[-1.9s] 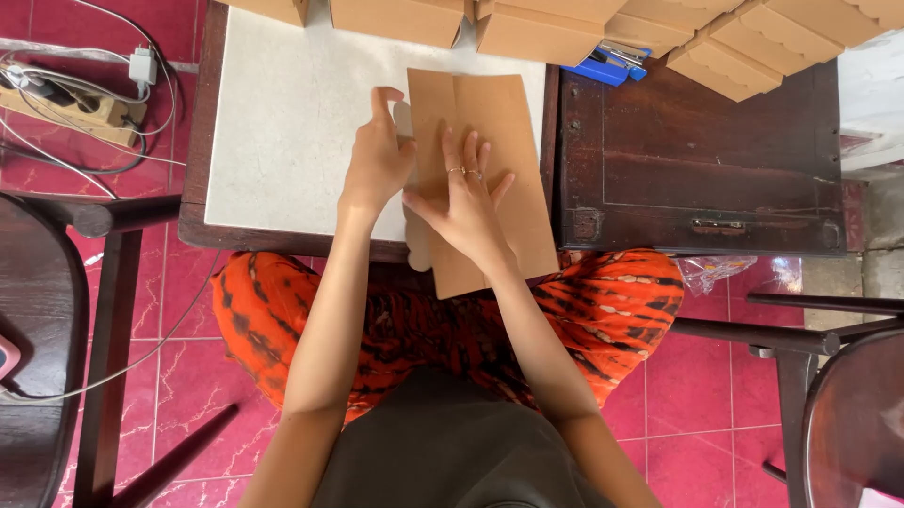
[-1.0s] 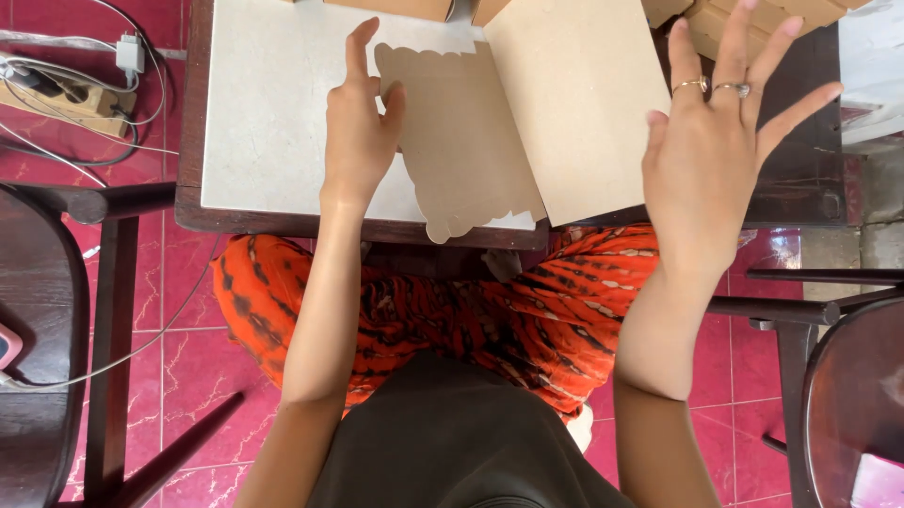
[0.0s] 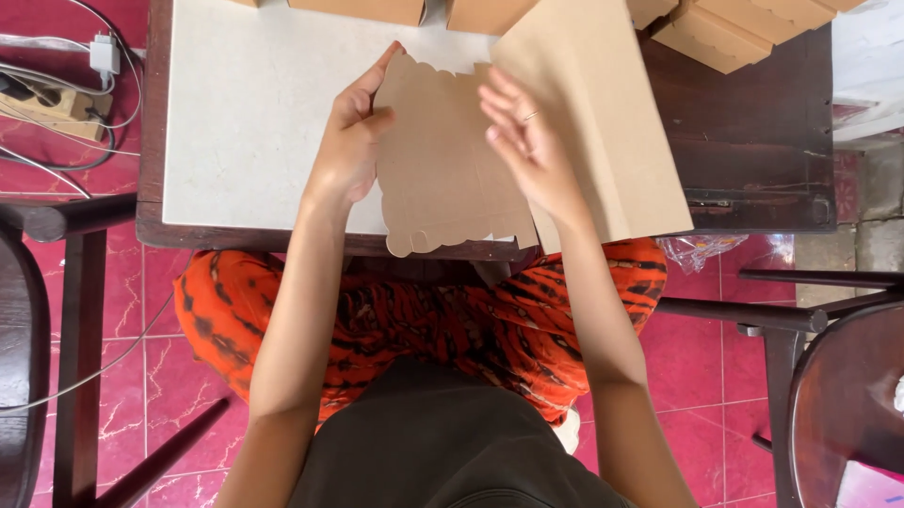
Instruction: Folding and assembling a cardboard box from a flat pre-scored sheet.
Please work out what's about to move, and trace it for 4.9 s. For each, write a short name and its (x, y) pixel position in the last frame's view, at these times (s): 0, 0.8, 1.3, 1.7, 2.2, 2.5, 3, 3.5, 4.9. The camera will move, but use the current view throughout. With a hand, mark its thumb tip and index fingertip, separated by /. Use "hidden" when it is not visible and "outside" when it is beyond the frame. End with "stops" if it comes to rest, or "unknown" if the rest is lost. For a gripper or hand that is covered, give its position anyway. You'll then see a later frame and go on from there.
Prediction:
brown pre-scored cardboard box sheet with scalloped lid: (530, 141) (533, 164) stops
left hand: (396, 120)/(400, 43) (404, 102)/(421, 57) (395, 114)/(406, 59) (424, 117)/(423, 63) (459, 109)/(410, 61) (452, 120)/(411, 71) (413, 176)/(405, 127) (398, 220)/(405, 173) (425, 131)/(408, 62)
right hand: (490, 131)/(496, 74) (438, 154)/(418, 126) (435, 156)/(418, 131) (447, 160)/(446, 165) (451, 157)/(434, 113) (443, 155)/(431, 135) (433, 148)/(416, 113) (435, 146)/(417, 114) (529, 114)/(520, 87)

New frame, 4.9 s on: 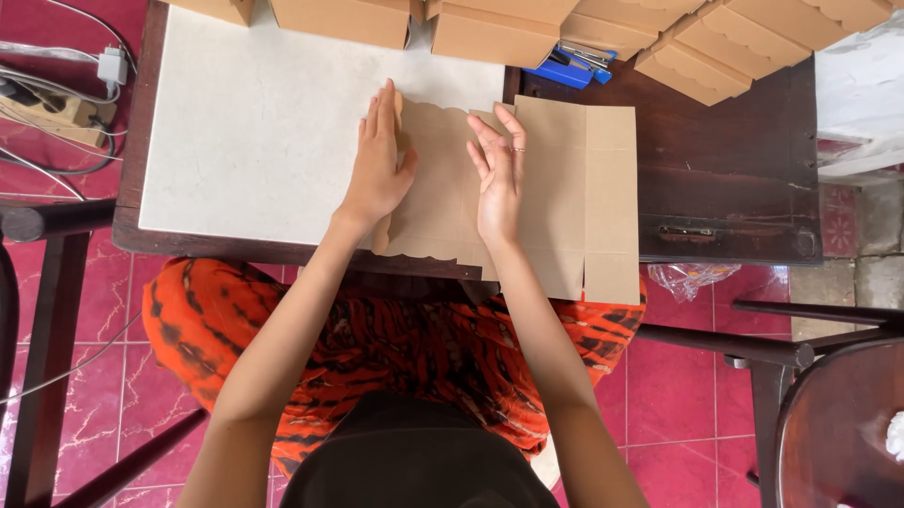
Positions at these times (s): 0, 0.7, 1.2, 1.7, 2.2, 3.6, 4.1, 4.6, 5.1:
brown pre-scored cardboard box sheet with scalloped lid: (506, 190) (464, 181) (444, 194) (469, 195) (465, 189) (465, 186) stops
left hand: (405, 152)/(388, 85) (342, 121)/(370, 76) (377, 104)/(387, 61) (419, 148)/(430, 104) (392, 150)/(407, 88) (369, 254)/(377, 262) (400, 228)/(391, 199) (389, 167)/(383, 118) (359, 221)/(385, 176)
right hand: (503, 139)/(496, 113) (522, 146)/(498, 141) (424, 192)/(399, 170) (452, 159)/(445, 141) (437, 176)/(424, 135) (444, 161)/(431, 123) (444, 161)/(432, 122) (412, 170)/(403, 130) (418, 168)/(406, 129)

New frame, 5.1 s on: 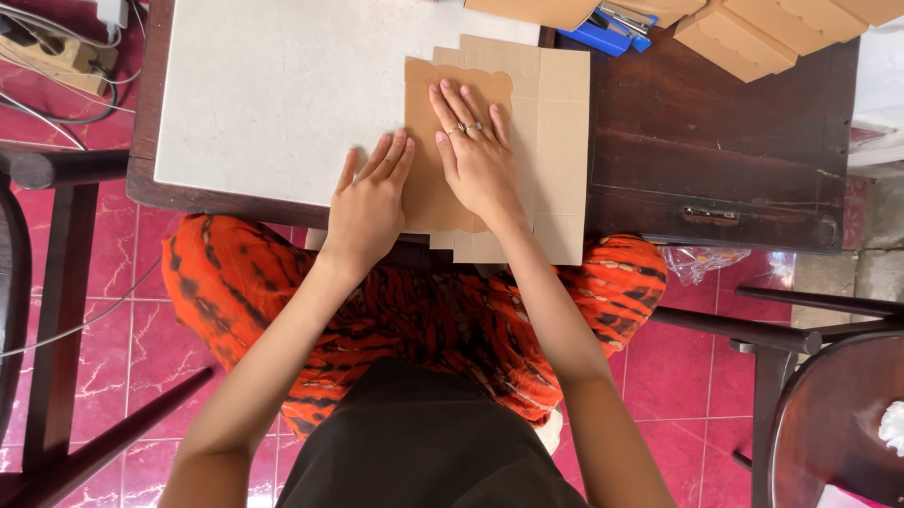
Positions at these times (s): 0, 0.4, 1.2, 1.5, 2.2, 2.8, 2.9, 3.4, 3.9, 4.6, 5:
brown pre-scored cardboard box sheet with scalloped lid: (494, 150) (493, 152) (506, 156) (498, 152) (471, 142) (486, 140) (482, 138) (385, 134) (354, 147) (344, 154) (338, 163)
left hand: (381, 187)/(409, 141) (363, 215)/(401, 176) (499, 155)/(475, 86) (505, 201)/(486, 106) (498, 187)/(468, 99) (483, 183)/(532, 174) (503, 162)/(504, 169) (404, 140)/(377, 75) (445, 129)/(401, 55) (460, 191)/(463, 135) (454, 196)/(458, 141)
right hand: (444, 134)/(434, 91) (444, 132)/(433, 91) (507, 109)/(507, 74) (525, 110)/(526, 79) (548, 155)/(562, 108) (571, 141)/(571, 112) (563, 142)/(556, 130) (505, 169)/(502, 156) (481, 186)/(488, 176) (505, 129)/(533, 78) (496, 126)/(506, 80)

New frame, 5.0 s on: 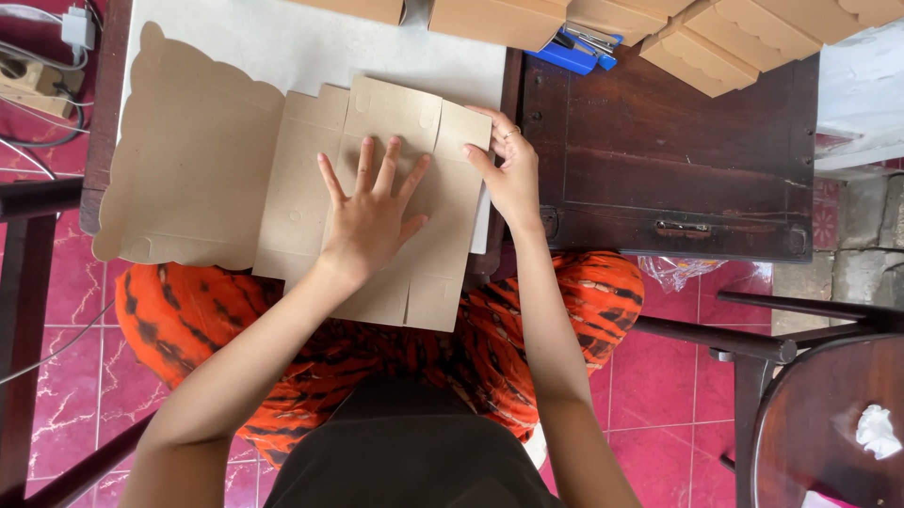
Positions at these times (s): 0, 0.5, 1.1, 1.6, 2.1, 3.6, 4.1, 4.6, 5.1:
brown pre-scored cardboard box sheet with scalloped lid: (304, 190) (301, 190) (298, 177) (301, 169) (300, 173) (305, 183) (343, 186) stops
left hand: (424, 220)/(426, 165) (434, 188)/(422, 134) (428, 159)/(417, 107) (422, 162)/(420, 115) (423, 164)/(426, 116) (430, 209)/(366, 114) (459, 202)/(405, 121) stops
right hand: (464, 150)/(471, 105) (464, 146)/(470, 119) (443, 168)/(438, 135) (440, 188)/(436, 140) (429, 192)/(432, 139) (443, 146)/(420, 99) (437, 134)/(441, 66) (443, 141)/(458, 94) (435, 142)/(467, 96)

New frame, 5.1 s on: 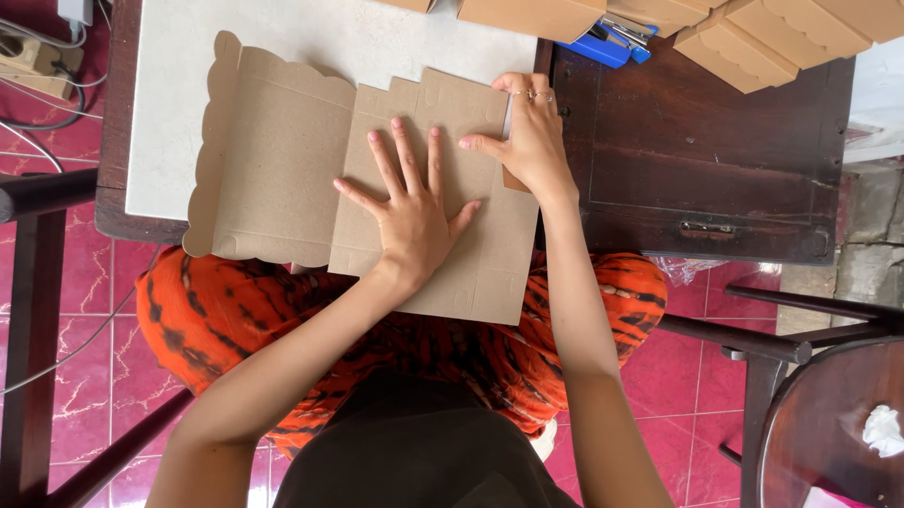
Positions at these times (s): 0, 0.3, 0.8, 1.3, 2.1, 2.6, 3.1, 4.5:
brown pre-scored cardboard box sheet with scalloped lid: (367, 183) (367, 184) (369, 180) (371, 181) (367, 184) (357, 180) (360, 178) (405, 202)
left hand: (484, 201)/(435, 124) (485, 202)/(435, 126) (479, 186)/(430, 121) (481, 186)/(430, 121) (465, 209)/(434, 122) (455, 239)/(428, 145) (449, 218)/(426, 132) (470, 183)/(447, 121)
right hand: (459, 142)/(495, 94) (467, 141)/(504, 93) (494, 115)/(506, 106) (496, 131)/(515, 116) (447, 194)/(460, 124) (430, 213)/(439, 140) (430, 199)/(436, 126) (473, 171)/(448, 130)

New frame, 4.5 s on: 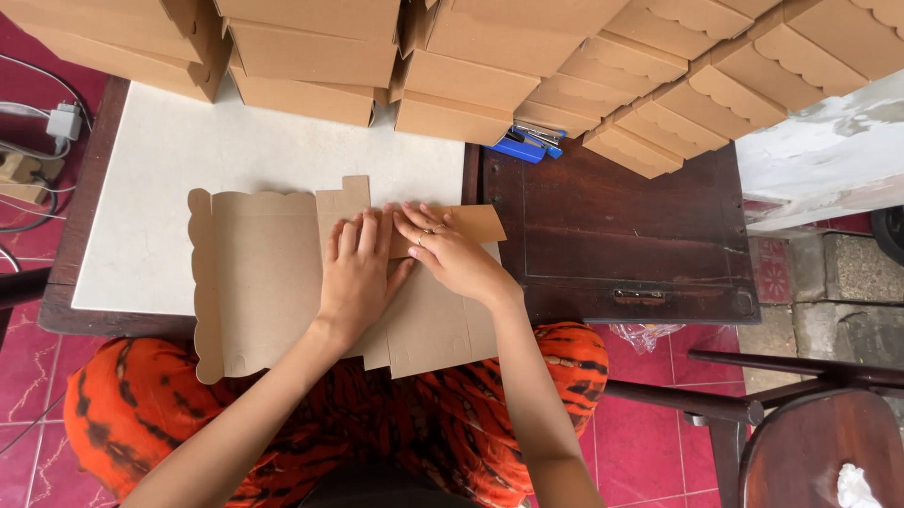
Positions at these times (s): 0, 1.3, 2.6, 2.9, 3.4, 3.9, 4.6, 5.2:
brown pre-scored cardboard box sheet with scalloped lid: (350, 282) (352, 278) (353, 275) (353, 275) (349, 273) (348, 271) (351, 280) (364, 294)
left hand: (412, 263)/(388, 210) (414, 267)/(391, 218) (404, 270)/(388, 212) (401, 269)/(387, 214) (400, 267)/(384, 213) (399, 269)/(383, 236) (357, 256)/(326, 195) (361, 272)/(326, 215)
right hand: (412, 251)/(388, 218) (424, 257)/(396, 217) (404, 247)/(391, 202) (404, 248)/(391, 202) (400, 246)/(389, 201) (397, 249)/(380, 202) (393, 249)/(392, 238) (393, 250)/(384, 226)

